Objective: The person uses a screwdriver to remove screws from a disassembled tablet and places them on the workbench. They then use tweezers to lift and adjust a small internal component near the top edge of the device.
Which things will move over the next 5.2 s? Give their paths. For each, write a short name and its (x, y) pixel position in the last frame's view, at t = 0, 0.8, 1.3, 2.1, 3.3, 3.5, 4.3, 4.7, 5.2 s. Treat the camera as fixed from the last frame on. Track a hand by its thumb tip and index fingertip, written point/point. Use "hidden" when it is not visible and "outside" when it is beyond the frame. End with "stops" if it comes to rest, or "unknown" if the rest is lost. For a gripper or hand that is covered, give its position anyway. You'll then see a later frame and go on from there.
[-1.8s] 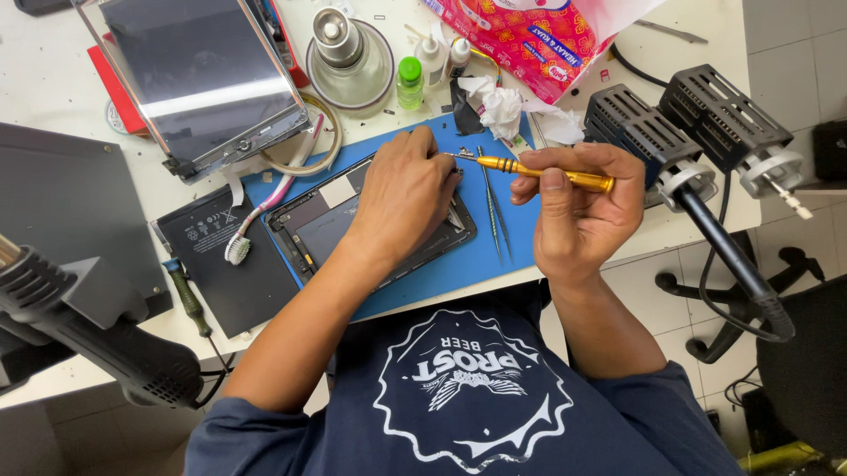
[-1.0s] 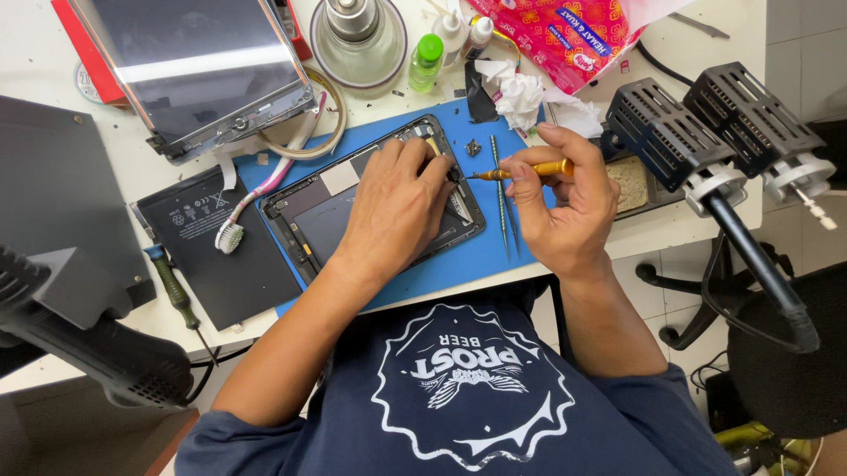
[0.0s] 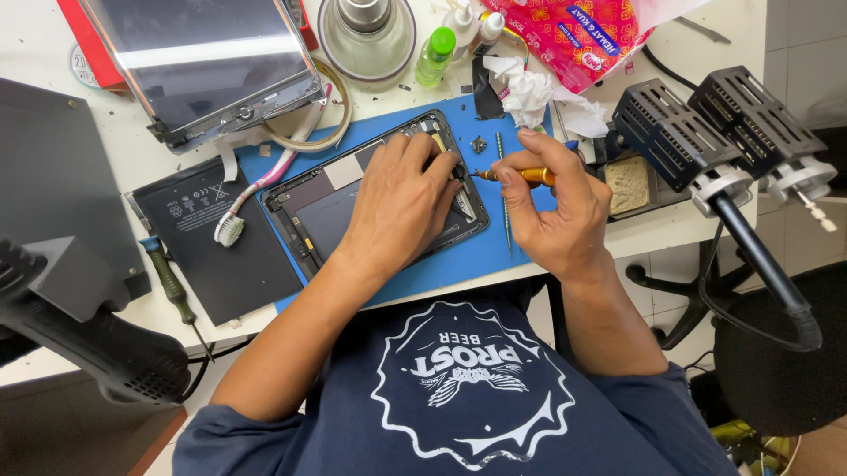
gold precision screwdriver: (516, 175) (501, 170) (511, 164) (538, 156) (538, 157) (538, 156) (526, 165) (519, 165) (492, 166)
left hand: (453, 182)/(451, 164) (453, 183)/(449, 166) (457, 182)/(451, 166) (462, 174)/(461, 174) (461, 177)/(459, 177) (463, 179)/(463, 175) (455, 181)/(460, 176) (455, 180)/(460, 176) (456, 183)/(459, 183)
right hand: (507, 165)/(520, 137) (477, 173)/(488, 152) (502, 160)/(525, 143) (549, 142)/(585, 127) (548, 143)/(581, 128) (549, 143)/(586, 125) (520, 157)/(546, 136) (513, 156)/(539, 140) (469, 167)/(481, 152)

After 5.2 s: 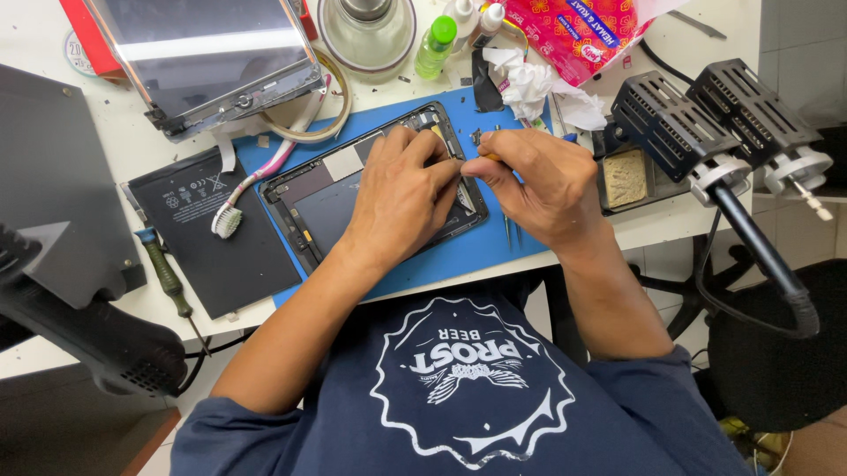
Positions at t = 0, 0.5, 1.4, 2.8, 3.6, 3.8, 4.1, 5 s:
left hand: (456, 176)/(459, 176) (455, 174)/(458, 172) (447, 173)/(450, 164) stops
right hand: (471, 157)/(482, 142) (477, 157)/(484, 131) (482, 156)/(492, 123) (478, 154)/(487, 119) (470, 156)/(484, 129) (464, 157)/(484, 127) (463, 160)/(488, 132) (472, 160)/(490, 134)

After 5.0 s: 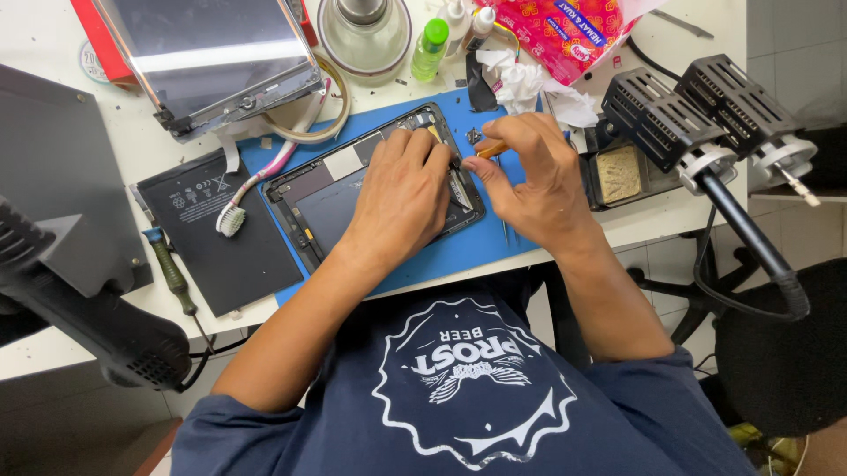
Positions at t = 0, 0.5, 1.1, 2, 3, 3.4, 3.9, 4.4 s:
gold precision screwdriver: (490, 149) (526, 134) (485, 139) (490, 160) (495, 180) (494, 178) (506, 173) (506, 168)
left hand: (441, 173)/(445, 164) (425, 154)/(436, 130) (438, 190)/(435, 190) (435, 196)/(430, 192) (437, 201)/(422, 203) (427, 196)/(419, 201) (431, 195)/(422, 198) (430, 188)/(426, 190)
right hand: (468, 156)/(484, 130) (497, 141)/(545, 86) (473, 150)/(480, 120) (487, 169)/(489, 133) (492, 190)/(489, 172) (490, 186)/(487, 164) (502, 180)/(510, 150) (491, 178)/(507, 172)

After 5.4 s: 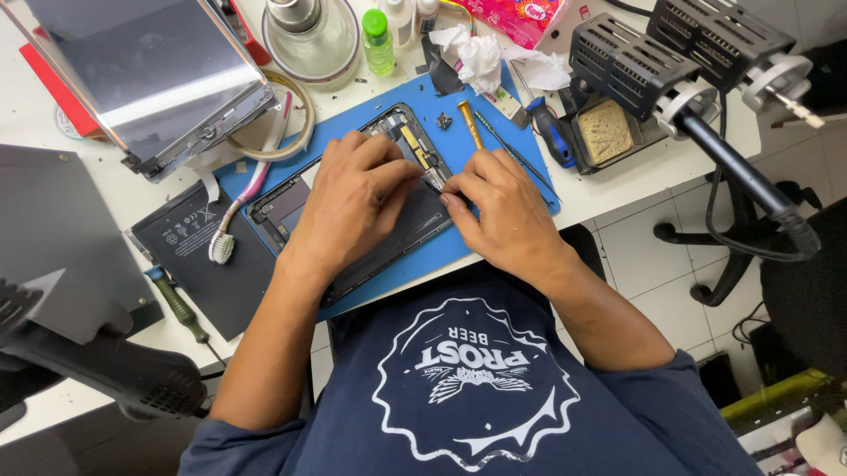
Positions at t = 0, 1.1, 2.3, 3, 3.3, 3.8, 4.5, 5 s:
left hand: (415, 177)/(416, 182) (424, 173)/(424, 172) (434, 175)/(427, 180) (431, 175)/(429, 178) (429, 171)/(431, 169) (415, 171)/(421, 169) stops
right hand: (449, 195)/(448, 195) (470, 209)/(460, 196) (455, 216)/(453, 209) (446, 222)/(449, 204) (449, 221)/(452, 205) (469, 192)/(458, 188) (490, 153)/(490, 147) (506, 153)/(505, 133)

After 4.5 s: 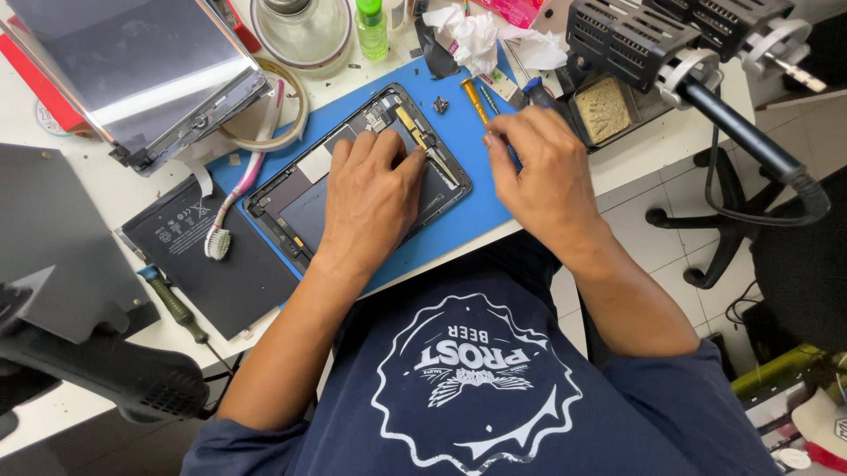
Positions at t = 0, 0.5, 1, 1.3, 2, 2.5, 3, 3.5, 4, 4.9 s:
teal metal tweezers: (491, 102) (491, 102) (510, 144) (511, 157) (532, 197) (504, 199) (506, 225) (501, 227) stops
left hand: (417, 155)/(420, 155) (418, 155)/(419, 155) (421, 150)/(420, 156) (421, 157)/(420, 161) (422, 157)/(422, 161) (416, 151)/(415, 157) (420, 153)/(417, 157) (418, 154)/(417, 158) (420, 153)/(419, 157) (432, 165)/(436, 166)
right hand: (489, 137)/(490, 131) (505, 137)/(503, 117) (519, 137)/(512, 135) (495, 170)/(513, 150) (487, 184)/(498, 174) (474, 186)/(475, 171) (475, 202)/(479, 196) (477, 205)/(478, 203) stops

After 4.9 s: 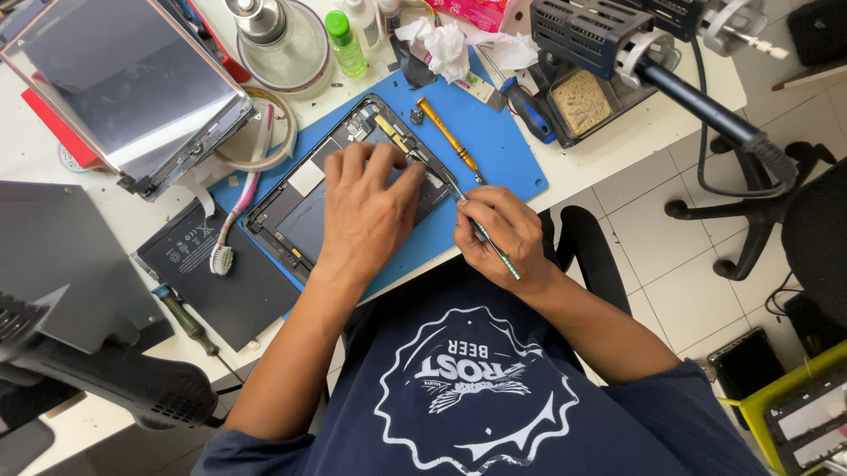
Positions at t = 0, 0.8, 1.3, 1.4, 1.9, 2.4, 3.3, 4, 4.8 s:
teal metal tweezers: (483, 231) (489, 227) (490, 224) (489, 224) (485, 227) (475, 227) (465, 220) (469, 219) (483, 216)
left hand: (415, 173)/(419, 173) (423, 190)/(424, 187) (419, 191)/(423, 186) (418, 191)/(423, 185) (414, 184)/(422, 175) stops
right hand: (461, 207)/(460, 207) (463, 204)/(463, 203) (462, 204)/(465, 199) (463, 204)/(464, 200) (460, 204)/(461, 203) (451, 200)/(449, 198) (440, 192)/(439, 187) (440, 189)/(440, 185) (452, 193)/(452, 187)

